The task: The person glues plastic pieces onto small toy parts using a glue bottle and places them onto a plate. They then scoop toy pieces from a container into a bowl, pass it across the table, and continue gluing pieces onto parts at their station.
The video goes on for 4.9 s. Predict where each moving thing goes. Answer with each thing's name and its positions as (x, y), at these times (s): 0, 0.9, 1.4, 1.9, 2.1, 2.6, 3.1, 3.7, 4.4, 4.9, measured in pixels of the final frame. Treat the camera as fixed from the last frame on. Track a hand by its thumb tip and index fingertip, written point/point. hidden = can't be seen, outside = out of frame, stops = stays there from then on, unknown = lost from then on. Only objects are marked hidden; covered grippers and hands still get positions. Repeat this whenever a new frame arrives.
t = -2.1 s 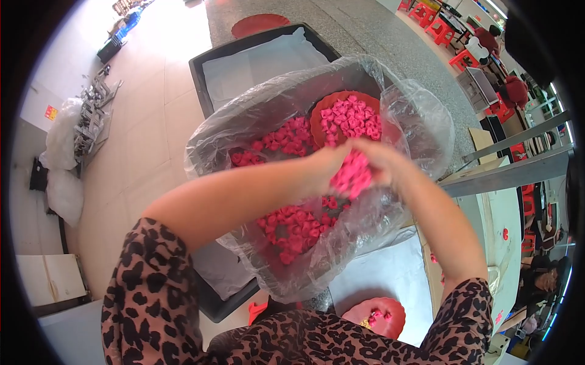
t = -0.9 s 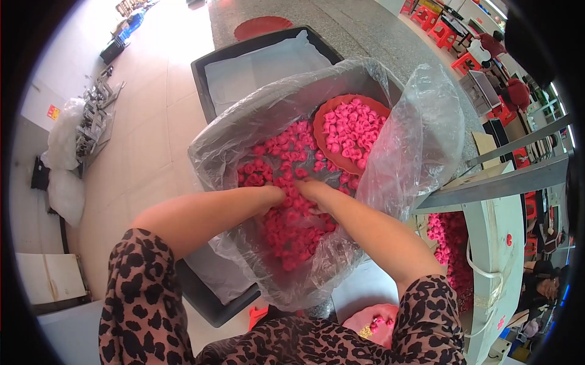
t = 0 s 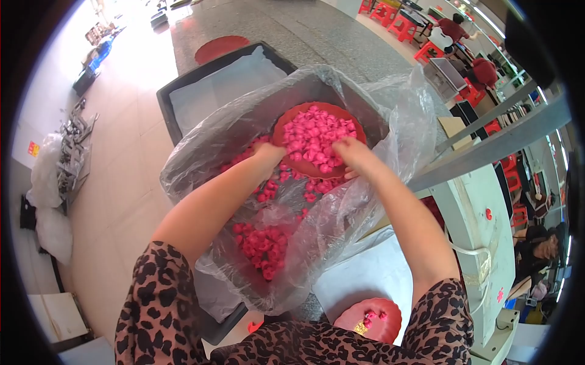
red scalloped bowl: (318, 140) (284, 194) (493, 256) (505, 271) (504, 272) (498, 309) stops
left hand: (291, 145)/(290, 156) (222, 250)/(230, 208) (490, 287)/(491, 274) (505, 295)/(506, 290) (505, 297)/(506, 292) (506, 334)/(504, 330) (469, 358)/(471, 353) outside outside outside
right hand: (335, 144)/(339, 149) (406, 315)/(404, 307) outside/(432, 360) outside outside outside outside outside outside outside

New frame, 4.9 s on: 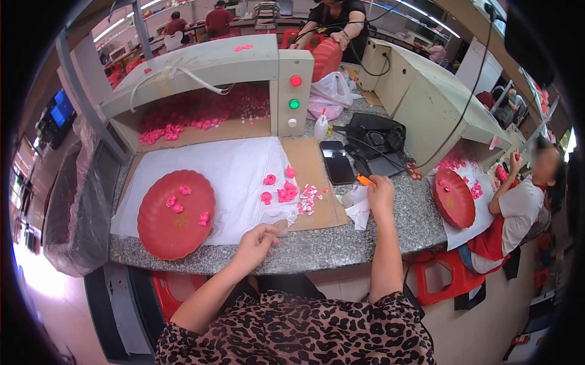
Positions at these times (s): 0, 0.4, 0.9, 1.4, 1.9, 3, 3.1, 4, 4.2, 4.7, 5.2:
red scalloped bowl: (324, 57) (324, 57) (324, 57) (324, 57) (347, 33) (189, 54) stops
orange lighter: (366, 182) (365, 181) (364, 180) (368, 184) (368, 184) (368, 184) (368, 184) (363, 180) (363, 180) (383, 175) (373, 188)
left hand: (272, 239)/(279, 236) (264, 228)/(269, 225) (265, 235)/(270, 232) (266, 221)/(268, 211) (246, 243)/(249, 235) (237, 253)/(242, 250) (243, 255)/(248, 251) outside outside (293, 251)/(299, 235) (291, 253)/(296, 245)
right hand: (372, 187)/(374, 181) (375, 197)/(376, 187) (366, 186)/(370, 181) (394, 124)/(381, 130) (378, 33)/(366, 36) (201, 79)/(205, 75) (290, 121)/(286, 107) (368, 186)/(371, 184) (366, 186)/(373, 180) (378, 182)/(382, 180) (384, 176)/(374, 193)

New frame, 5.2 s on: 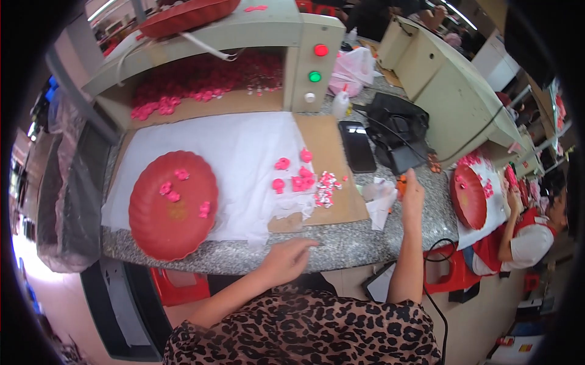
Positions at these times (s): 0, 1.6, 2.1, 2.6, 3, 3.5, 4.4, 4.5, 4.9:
orange lighter: (402, 185) hidden hidden hidden hidden hidden (434, 208) (429, 218) (384, 286)
small glue bottle with purple tip: (369, 192) (369, 192) (369, 192) (369, 192) (369, 192) (369, 192) (373, 193) (380, 203) (349, 284)
right hand: (413, 172)/(399, 188) (401, 172)/(405, 180) stops

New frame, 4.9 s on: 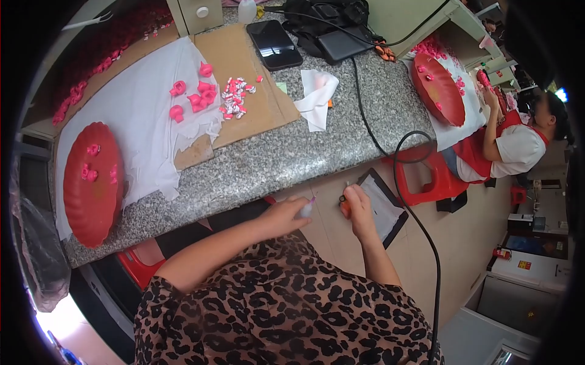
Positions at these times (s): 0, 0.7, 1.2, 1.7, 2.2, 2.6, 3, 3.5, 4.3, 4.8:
orange lighter: (346, 204) (319, 191) (316, 190) (317, 190) (315, 190) (315, 190) (315, 190) (314, 190) (331, 221) (313, 189)
right hand: (352, 189)/(344, 202) (321, 186)/(329, 189) (320, 185)/(328, 188) (321, 184)/(328, 190) (319, 185)/(327, 189) (319, 185)/(327, 189) (318, 186)/(326, 189) (319, 186)/(327, 189) (325, 203)/(335, 209) (317, 182)/(322, 189)

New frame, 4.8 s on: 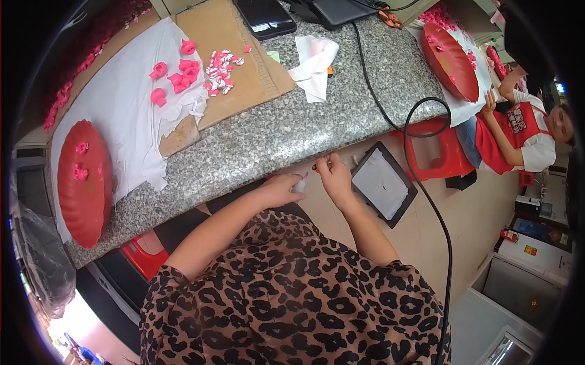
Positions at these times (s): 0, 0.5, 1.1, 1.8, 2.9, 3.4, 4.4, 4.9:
orange lighter: (316, 166) (316, 167) (317, 166) (347, 172) (303, 23) (313, 26) stops
orange lighter: (330, 71) (330, 71) (330, 71) hidden hidden hidden hidden (361, 78)
small glue bottle with purple tip: (300, 184) (301, 184) (301, 185) (301, 185) (231, 175) (221, 167) (232, 190) (271, 200)
left hand: (304, 199)/(299, 187) (305, 200)/(300, 189) (305, 200)/(301, 187) (305, 200)/(302, 186) (243, 188)/(248, 168) (232, 179)/(237, 162) (245, 206)/(250, 184) (286, 227)/(284, 203)
right hand: (320, 159)/(326, 166) (320, 161)/(328, 165) (323, 160)/(329, 165) (350, 160)/(343, 173) (302, 26)/(310, 18) (330, 54)/(336, 57) (325, 53)/(341, 42) (354, 68)/(353, 69)

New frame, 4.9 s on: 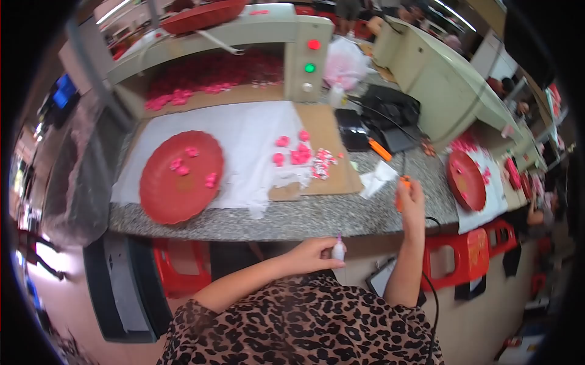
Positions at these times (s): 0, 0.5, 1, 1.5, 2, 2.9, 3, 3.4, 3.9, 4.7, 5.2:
orange lighter: (403, 192) (376, 257) (357, 249) (353, 249) (351, 250) (352, 251) (352, 251) (352, 250) hidden hidden (358, 255)
right hand: (401, 185)/(400, 185) (386, 245)/(373, 253) (363, 243)/(363, 254) (360, 246)/(363, 249) (360, 247)/(363, 250) unknown

